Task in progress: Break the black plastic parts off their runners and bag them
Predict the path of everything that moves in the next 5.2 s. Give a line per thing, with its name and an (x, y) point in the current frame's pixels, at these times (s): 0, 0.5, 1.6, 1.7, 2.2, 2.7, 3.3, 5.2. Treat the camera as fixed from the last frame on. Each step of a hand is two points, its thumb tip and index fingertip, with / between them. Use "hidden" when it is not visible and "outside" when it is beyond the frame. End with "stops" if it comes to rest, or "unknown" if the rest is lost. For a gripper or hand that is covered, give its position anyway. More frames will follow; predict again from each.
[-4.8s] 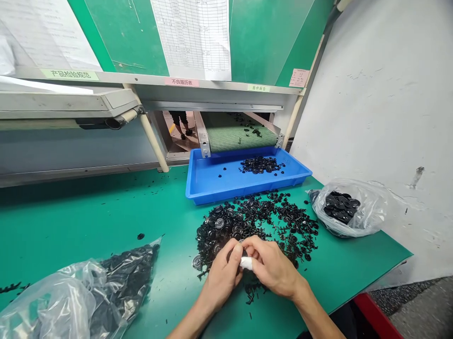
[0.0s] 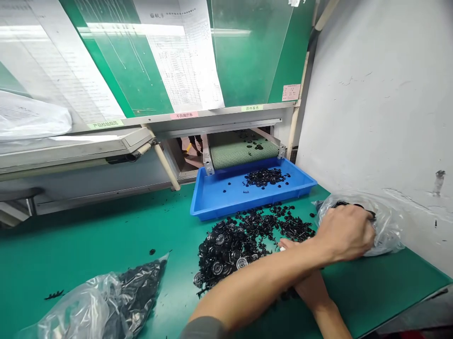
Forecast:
left hand: (361, 224)/(368, 219) (217, 253)/(226, 250) (231, 277)/(236, 285) (232, 282)/(240, 286) (242, 294)/(247, 279) (241, 297)/(249, 281) (233, 273)/(236, 274) (232, 267)/(229, 272)
right hand: (286, 257)/(279, 246) (244, 245)/(231, 249) (244, 291)/(233, 286) (246, 293)/(235, 287) (253, 290)/(237, 275) (248, 282)/(237, 286) (257, 239)/(248, 236) (253, 262)/(245, 247)

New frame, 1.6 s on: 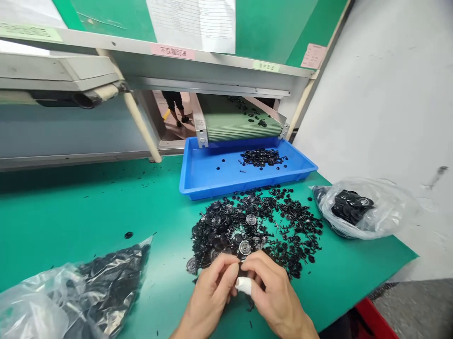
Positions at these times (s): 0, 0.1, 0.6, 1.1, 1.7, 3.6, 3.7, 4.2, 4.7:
handful of black plastic discs: hidden hidden hidden hidden (239, 262) (234, 257) (237, 254) (252, 247) (262, 244)
grey workbench drawer: hidden hidden hidden hidden hidden outside outside (313, 332) (312, 330)
left hand: (239, 264)/(242, 271) (240, 270)/(246, 271) (251, 281)/(255, 264) (252, 285)/(257, 266) (243, 261)/(243, 259) (240, 253)/(236, 258) (239, 253)/(236, 257) (255, 250)/(255, 248) (264, 245)/(265, 252)
right hand: (252, 276)/(239, 273) (254, 278)/(241, 273) (264, 277)/(246, 262) (260, 269)/(247, 273) (263, 222)/(252, 218) (261, 246)/(253, 231) (284, 245)/(277, 227) outside/(302, 321) (309, 329)/(300, 322)

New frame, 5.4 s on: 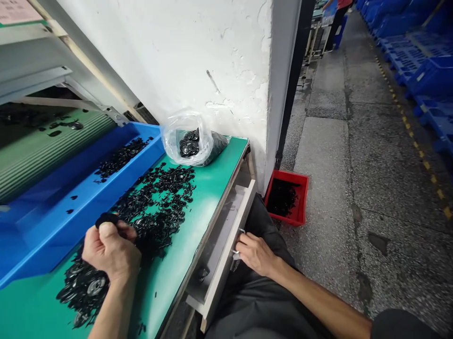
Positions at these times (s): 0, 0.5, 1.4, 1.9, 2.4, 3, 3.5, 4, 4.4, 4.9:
handful of black plastic discs: (108, 222) (73, 225) outside (50, 322) (65, 299) (88, 302) (89, 310) (83, 294) (92, 306) (104, 299)
grey workbench drawer: (228, 250) (221, 243) hidden hidden hidden hidden hidden hidden hidden hidden
left hand: (116, 224)/(115, 228) (58, 219)/(73, 216) (29, 331)/(27, 337) (140, 310)/(144, 327) (56, 291)/(73, 279) (94, 281)/(113, 274) (111, 287)/(97, 287) (71, 286)/(100, 281) (90, 281)/(106, 275) (99, 276)/(120, 290)
right hand: (239, 251)/(240, 256) (231, 243)/(227, 251) (154, 257)/(145, 268) (142, 233)/(130, 238) (137, 226)/(121, 228) (114, 265)/(113, 266) (91, 283)/(96, 291) (153, 212)/(144, 217) (145, 213)/(144, 219) (134, 268)/(107, 282)

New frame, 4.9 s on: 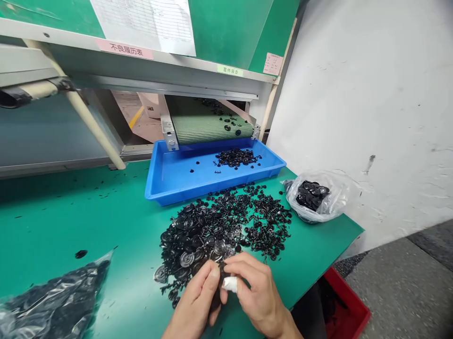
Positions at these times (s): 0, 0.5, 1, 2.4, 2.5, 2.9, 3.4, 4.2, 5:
handful of black plastic discs: (216, 294) (214, 292) (213, 282) (195, 283) (196, 273) (204, 282) (203, 281) (196, 284) (191, 283)
left hand: (225, 266)/(222, 294) (218, 263)/(214, 288) (215, 262)/(219, 287) (206, 254)/(210, 260) (212, 258)/(215, 259) (215, 268)/(219, 273) (218, 271)/(218, 279) (200, 254)/(202, 267) (199, 253)/(204, 248)
right hand: (235, 278)/(219, 274) (226, 269)/(215, 272) (244, 247)/(235, 244) (231, 240)/(231, 241) (227, 244)/(227, 239) (219, 262)/(217, 257) (222, 254)/(213, 264) (215, 255)/(205, 256) (231, 213)/(216, 210)

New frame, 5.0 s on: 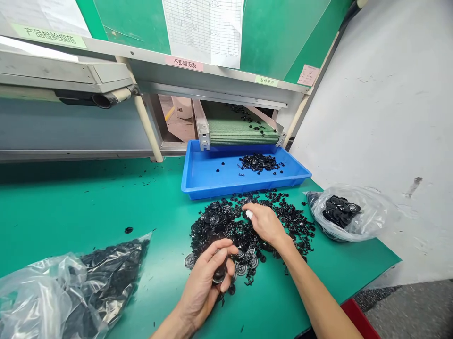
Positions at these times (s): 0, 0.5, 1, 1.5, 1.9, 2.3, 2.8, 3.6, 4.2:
handful of black plastic discs: (220, 273) (224, 275) (227, 268) (229, 261) (225, 263) (230, 271) (226, 275) (223, 270) (226, 270)
left hand: (228, 247)/(231, 244) (234, 249)/(236, 259) (242, 257)/(242, 269) (230, 244)/(233, 255) (229, 243)/(233, 244) (239, 253)/(243, 253) (233, 250)/(240, 262) (227, 246)/(233, 255) (236, 249)/(238, 260)
right hand: (255, 215)/(241, 210) (241, 258)/(232, 256) (249, 268)/(237, 264) (266, 242)/(257, 243) (265, 264)/(253, 254) (265, 260)/(259, 266) (258, 253)/(251, 253) (276, 230)/(262, 225) (271, 226)/(261, 222)

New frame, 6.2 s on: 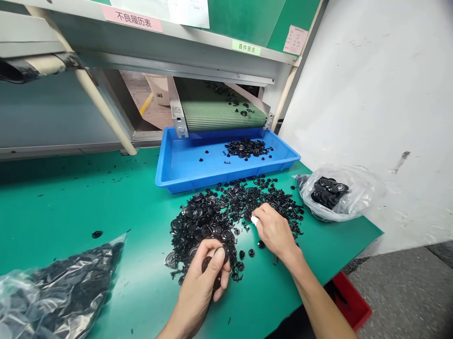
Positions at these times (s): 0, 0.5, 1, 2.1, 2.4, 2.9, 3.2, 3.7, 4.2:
handful of black plastic discs: (212, 267) (218, 266) (216, 269) (196, 261) (195, 260) (210, 257) (212, 263) (188, 250) (194, 259)
left hand: (226, 248)/(224, 254) (226, 247)/(229, 247) (228, 251)/(229, 265) (199, 236)/(206, 238) (193, 230)/(199, 241) (222, 247)/(223, 255) (221, 253)/(227, 254) (193, 231)/(195, 219) (198, 234)/(205, 235)
right hand: (260, 218)/(253, 222) (244, 260)/(240, 266) (239, 264)/(229, 261) (241, 191)/(233, 191) (247, 195)/(239, 183) (226, 244)/(215, 241) (224, 238)/(220, 247) (248, 226)/(235, 225) (240, 231)/(227, 227)

